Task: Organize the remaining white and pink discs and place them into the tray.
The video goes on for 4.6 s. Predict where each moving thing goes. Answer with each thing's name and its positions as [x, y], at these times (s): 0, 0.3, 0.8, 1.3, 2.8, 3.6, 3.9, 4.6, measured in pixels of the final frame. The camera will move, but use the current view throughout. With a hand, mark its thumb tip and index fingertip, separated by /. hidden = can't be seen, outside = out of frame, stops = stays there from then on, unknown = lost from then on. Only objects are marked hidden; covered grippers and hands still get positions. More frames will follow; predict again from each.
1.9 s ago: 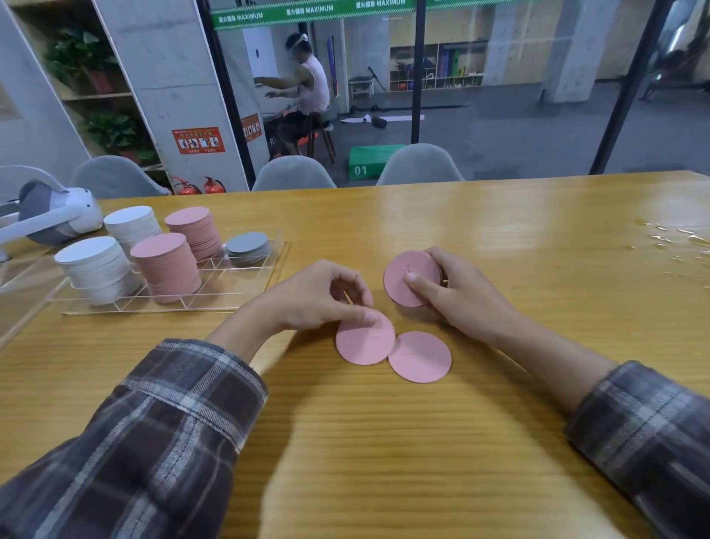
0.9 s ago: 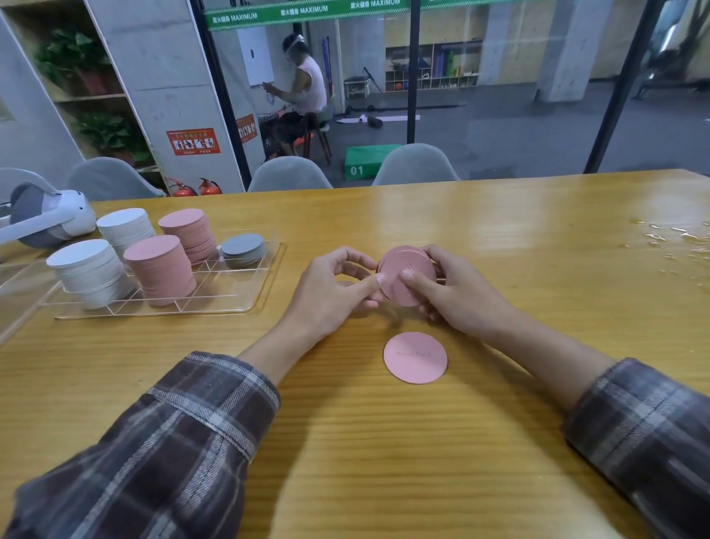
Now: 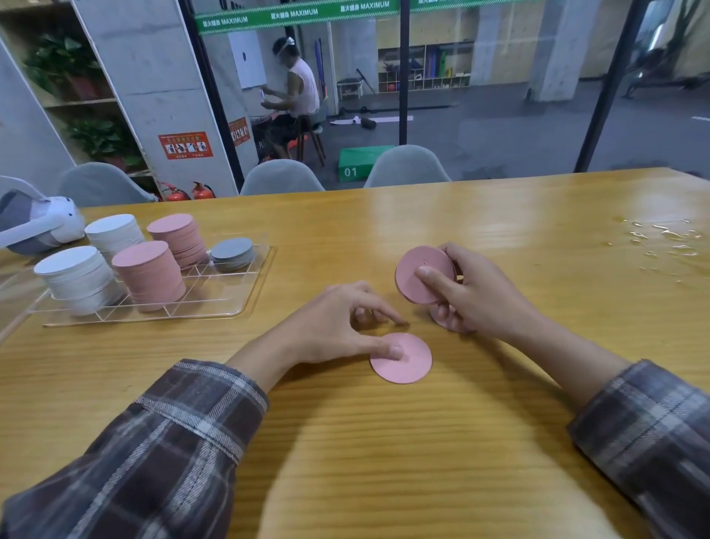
small stack of pink discs: [425, 276] [422, 279] [422, 278] [464, 257] [429, 272] [390, 270] [289, 259] [101, 203]
pink disc: [401, 358] [391, 332] [415, 279] [460, 258] hidden hidden hidden hidden
pink disc: hidden hidden hidden [458, 311] [431, 271] [393, 271] [298, 260] [115, 204]
left hand: [404, 352]/[405, 324] [390, 321]/[385, 305] [397, 275]/[384, 273] [435, 288]/[423, 293] [412, 280]/[414, 265] [374, 270]/[379, 260] [289, 263]/[283, 255] [111, 209]/[117, 203]
right hand: [422, 266]/[430, 271] [421, 264]/[434, 282] [423, 252]/[414, 272] [461, 248]/[469, 262] [431, 266]/[428, 262] [406, 266]/[401, 263] [319, 253]/[316, 251] [155, 201]/[161, 208]

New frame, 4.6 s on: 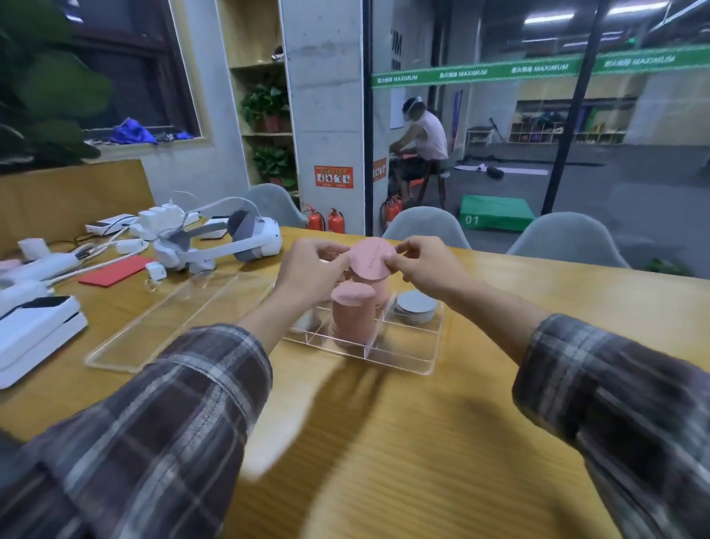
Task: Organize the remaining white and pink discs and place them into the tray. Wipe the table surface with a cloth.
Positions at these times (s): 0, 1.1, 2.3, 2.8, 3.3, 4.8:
small stack of pink discs: [372, 260] [370, 259] [393, 265] hidden hidden hidden
pink disc: [372, 258] [370, 257] [393, 262] hidden hidden hidden
left hand: [350, 255]/[353, 250] [375, 278]/[353, 247] [667, 331]/[629, 281] outside outside outside
right hand: [385, 254]/[389, 261] [371, 278]/[377, 266] [676, 347]/[688, 311] outside outside outside

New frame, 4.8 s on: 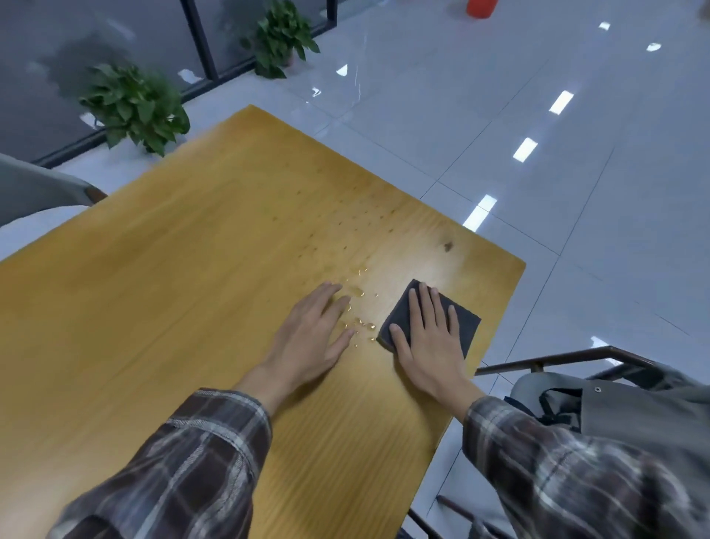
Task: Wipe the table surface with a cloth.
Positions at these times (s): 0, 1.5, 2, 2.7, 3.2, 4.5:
dark gray cloth: [429, 322] [266, 317] [192, 302] [287, 372] [258, 469] [340, 347]
left hand: [352, 327]/[343, 302] [114, 403]/[63, 400] [109, 409]/[66, 402] [142, 474]/[87, 477] [147, 475]/[83, 475] [166, 430]/[113, 430]
right hand: [398, 322]/[418, 289] [249, 348]/[222, 313] [164, 332]/[150, 294] [276, 412]/[238, 381] [246, 527]/[203, 490] [329, 383]/[295, 351]

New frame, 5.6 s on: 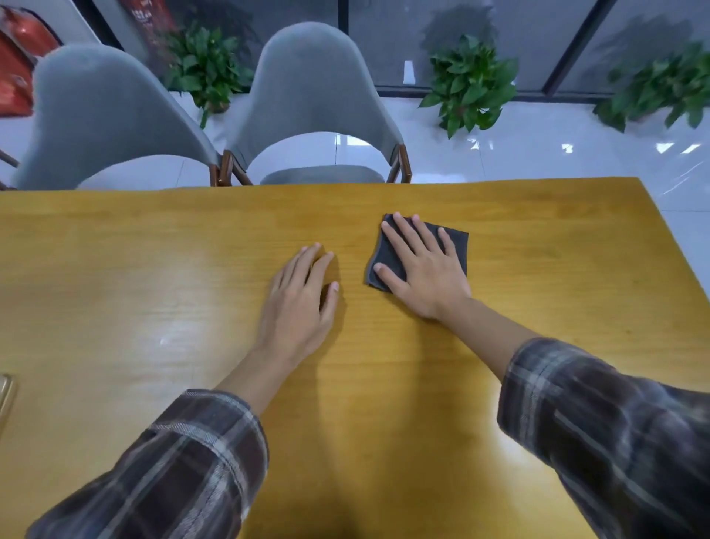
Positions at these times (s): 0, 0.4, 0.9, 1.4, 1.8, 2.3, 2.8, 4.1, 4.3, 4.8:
dark gray cloth: [418, 257] [390, 243] [491, 233] [497, 321] [622, 316] [688, 460] [679, 517] [549, 220] [608, 258] [659, 383]
left hand: [329, 282]/[324, 255] [318, 274]/[318, 252] [344, 257]/[348, 242] [411, 261]/[421, 253] [482, 316]/[488, 298] [511, 336]/[502, 302] [532, 336]/[519, 309] [521, 253]/[533, 253] [541, 265]/[545, 271] [572, 322]/[572, 321]
right hand: [381, 262]/[390, 221] [354, 249]/[362, 210] [454, 232]/[468, 199] [458, 327]/[467, 278] [582, 309]/[593, 272] [633, 454]/[642, 395] [623, 517]/[625, 448] [516, 231]/[509, 196] [572, 262]/[570, 224] [614, 374]/[629, 331]

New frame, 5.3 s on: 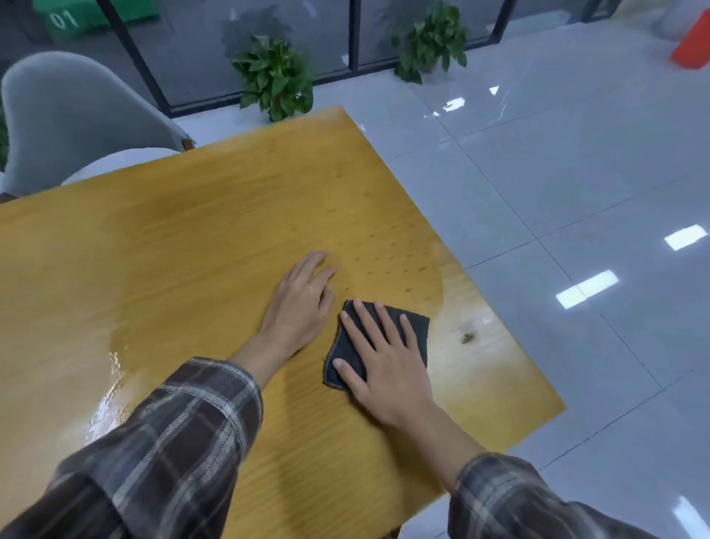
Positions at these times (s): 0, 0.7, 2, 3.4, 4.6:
dark gray cloth: [377, 349] [453, 401] [464, 342] [447, 287] [515, 390]
left hand: [326, 284]/[332, 269] [387, 274]/[392, 270] [392, 260]/[400, 256] [351, 240]/[360, 231] [374, 294]/[381, 277]
right hand: [340, 356]/[349, 311] [412, 396]/[426, 349] [428, 334]/[451, 299] [417, 275]/[447, 252] [473, 382]/[500, 346]

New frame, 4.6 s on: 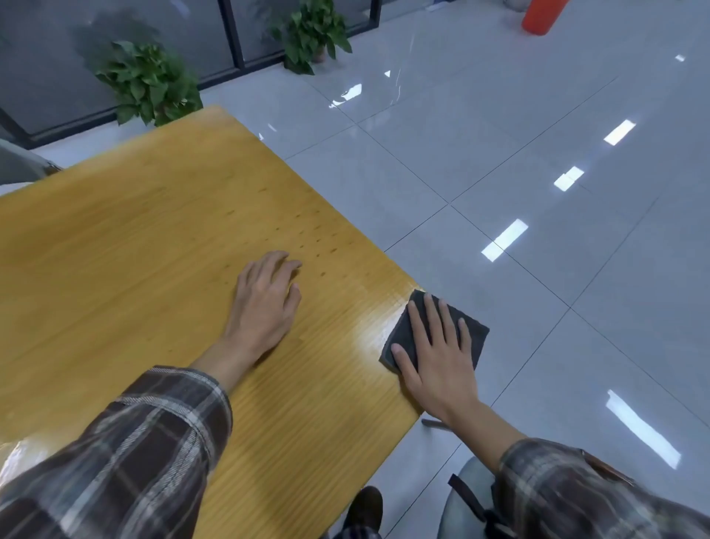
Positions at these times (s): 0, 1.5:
dark gray cloth: [435, 337] [199, 146]
left hand: [291, 284]/[295, 266] [130, 210]/[125, 195]
right hand: [398, 341]/[416, 303] [176, 165]/[163, 138]

